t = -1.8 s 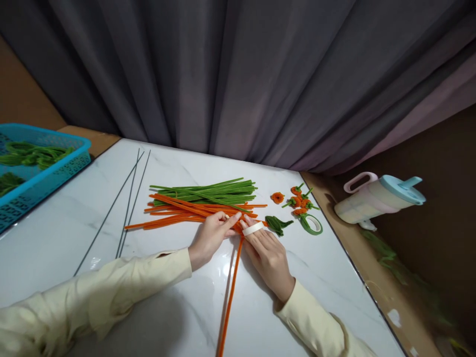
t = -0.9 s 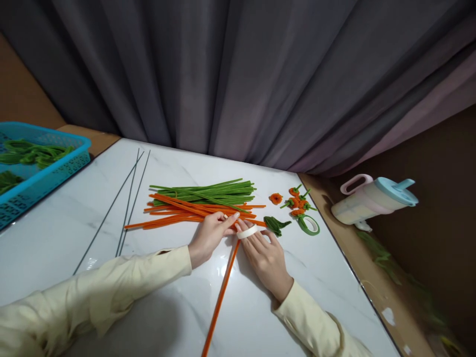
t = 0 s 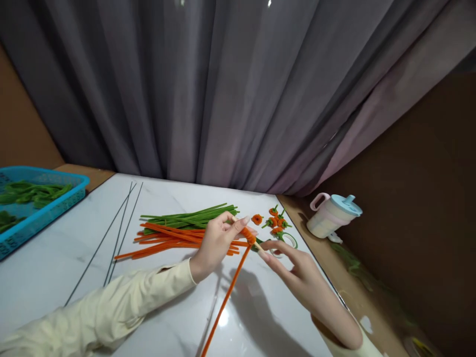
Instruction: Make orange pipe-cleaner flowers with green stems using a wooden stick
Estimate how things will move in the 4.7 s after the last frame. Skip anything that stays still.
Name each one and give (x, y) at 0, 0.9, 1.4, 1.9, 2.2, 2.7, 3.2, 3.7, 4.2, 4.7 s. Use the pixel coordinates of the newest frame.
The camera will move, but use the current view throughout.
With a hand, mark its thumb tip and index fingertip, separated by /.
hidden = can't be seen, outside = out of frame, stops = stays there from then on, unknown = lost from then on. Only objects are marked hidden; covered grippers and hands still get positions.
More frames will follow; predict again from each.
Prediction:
orange pipe cleaner: (227, 296) (241, 289) (244, 290) (253, 286) (256, 283) (261, 275) (265, 265) (270, 268) (270, 265) (296, 255)
wooden stick: (257, 246) (255, 236) (256, 239) (256, 231) (259, 225) (264, 212) (261, 205) (261, 204) (262, 206) (258, 212)
left hand: (250, 216)/(238, 227) (246, 232)/(250, 240) (250, 242)/(257, 248) (253, 232)/(260, 236) (251, 225)/(255, 235) (248, 215)/(249, 224) (245, 212)/(241, 218) (246, 211)/(245, 220) (247, 211)/(250, 217) (243, 223)/(251, 217)
right hand: (265, 250)/(261, 251) (259, 236)/(258, 248) (260, 238)/(257, 247) (257, 229)/(256, 236) (257, 225)/(258, 222) (250, 233)/(248, 235) (253, 227)/(249, 216) (255, 225)/(250, 214) (254, 226)/(247, 216) (268, 238)/(255, 238)

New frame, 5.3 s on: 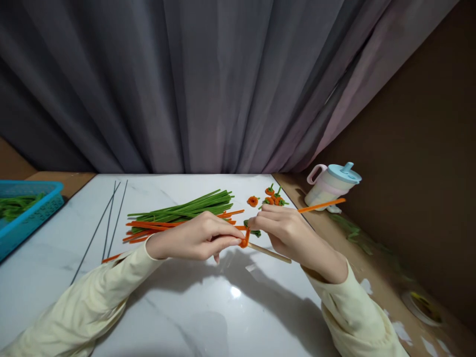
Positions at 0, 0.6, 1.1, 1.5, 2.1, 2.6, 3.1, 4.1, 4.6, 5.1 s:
orange pipe cleaner: (283, 215) (248, 227) (244, 218) (274, 234) (290, 218) (263, 226) (247, 226) (246, 221) (244, 239) (245, 226)
wooden stick: (260, 249) (273, 232) (267, 217) (252, 202) (257, 230) (262, 258) (270, 229) (253, 211) (261, 249) (269, 233)
left hand: (240, 242)/(250, 250) (242, 226)/(247, 230) (238, 218)/(248, 218) (233, 211)/(243, 208) (240, 224)/(237, 238) (241, 246)/(246, 258) (242, 224)/(247, 222) (232, 225)/(248, 218) (237, 234)/(248, 241) (238, 222)/(248, 227)
right hand: (259, 222)/(252, 236) (250, 221)/(251, 233) (245, 221)/(249, 232) (255, 225)/(254, 236) (270, 226)/(264, 238) (260, 228)/(250, 245) (248, 225)/(252, 242) (263, 230)/(256, 239) (265, 230)/(250, 243) (250, 223)/(251, 234)

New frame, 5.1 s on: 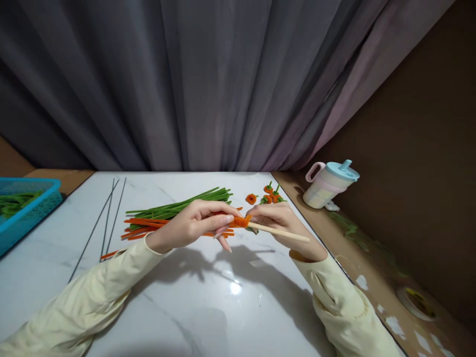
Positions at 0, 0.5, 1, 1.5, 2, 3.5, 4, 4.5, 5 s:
orange pipe cleaner: (242, 222) (238, 212) (239, 209) (242, 232) (234, 198) (238, 203) (237, 208) (240, 227) (243, 224)
wooden stick: (265, 229) (253, 208) (244, 201) (257, 240) (249, 196) (257, 199) (245, 205) (250, 230) (258, 225)
left hand: (235, 218)/(245, 223) (216, 215)/(244, 202) (221, 216)/(240, 204) (235, 227)/(247, 233) (227, 198)/(235, 196) (232, 200)/(242, 201) (224, 214)/(234, 213) (223, 225)/(216, 239) (234, 220)/(221, 233)
right hand: (247, 219)/(248, 231) (238, 214)/(236, 230) (253, 224)/(241, 213) (253, 213)/(247, 214) (245, 202)/(246, 214) (248, 203)/(244, 204) (248, 216)/(252, 212) (255, 226)/(260, 222) (247, 216)/(251, 211)

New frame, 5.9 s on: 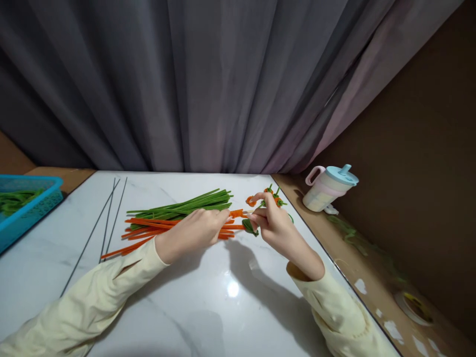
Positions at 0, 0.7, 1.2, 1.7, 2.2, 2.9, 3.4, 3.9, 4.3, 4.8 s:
orange pipe cleaner: (237, 213) (242, 207) (235, 213) (244, 234) (244, 210) (238, 215) (249, 258) (253, 223) (249, 235) (245, 254)
wooden stick: (245, 213) (255, 201) (257, 219) (258, 241) (257, 208) (259, 241) (260, 266) (265, 221) (259, 233) (264, 240)
left hand: (218, 225)/(222, 229) (235, 212)/(221, 224) (223, 219)/(221, 229) (232, 226)/(212, 236) (233, 210)/(218, 226) (225, 223)/(221, 231) (239, 249)/(224, 261) (245, 223)/(236, 239) (238, 241)/(236, 247) (238, 253)/(226, 266)
right hand: (253, 216)/(250, 206) (251, 202)/(255, 200) (254, 221)/(240, 218) (249, 226)/(251, 219) (251, 208)/(248, 196) (274, 231)/(256, 231) (266, 246)/(261, 263) (262, 224)/(261, 219) (256, 234)/(261, 235) (262, 257)/(253, 254)

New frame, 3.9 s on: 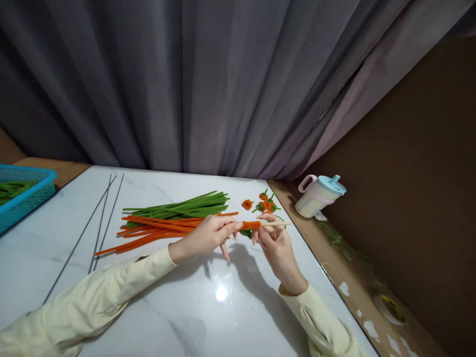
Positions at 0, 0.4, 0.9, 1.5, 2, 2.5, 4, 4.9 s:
orange pipe cleaner: (251, 225) (245, 237) (241, 255) (257, 250) (258, 244) (253, 238) (251, 241) (250, 246)
wooden stick: (262, 224) (255, 235) (260, 242) (269, 254) (267, 244) (263, 236) (260, 241) (242, 244)
left hand: (243, 225)/(233, 240) (234, 242)/(232, 248) (234, 254)/(222, 266) (248, 242)/(237, 259) (245, 242)/(240, 259) (239, 241)/(238, 248) (233, 243)/(233, 251) (225, 243)/(231, 247)
right hand: (259, 226)/(257, 222) (252, 236)/(256, 237) (256, 259)/(248, 255) (269, 248)/(271, 241) (261, 244)/(267, 233) (266, 237)/(260, 239) (261, 238)/(260, 236) (257, 243)/(256, 244)

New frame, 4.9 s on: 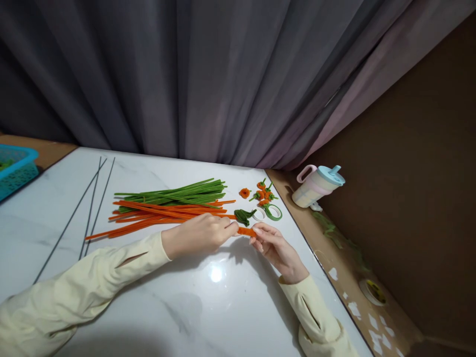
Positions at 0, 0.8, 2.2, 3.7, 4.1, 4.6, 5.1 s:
orange pipe cleaner: (247, 232) (237, 238) (229, 245) (225, 245) (224, 247) (228, 248) (223, 242)
wooden stick: (239, 230) (229, 236) (239, 245) hidden hidden hidden hidden
white tape roll: (259, 214) (259, 214) (259, 214) (228, 237) (226, 241) (232, 235) (231, 239)
left hand: (222, 228)/(227, 233) (221, 236)/(221, 241) (217, 246)/(224, 246) (219, 244)/(218, 248) (218, 244)/(216, 251) (220, 246)/(220, 249) (217, 247)/(215, 249)
right hand: (254, 230)/(253, 230) (245, 239)/(244, 241) (250, 224)/(245, 231) (233, 229)/(227, 234) (229, 236)/(221, 240) (238, 226)/(233, 231) (233, 228)/(234, 226)

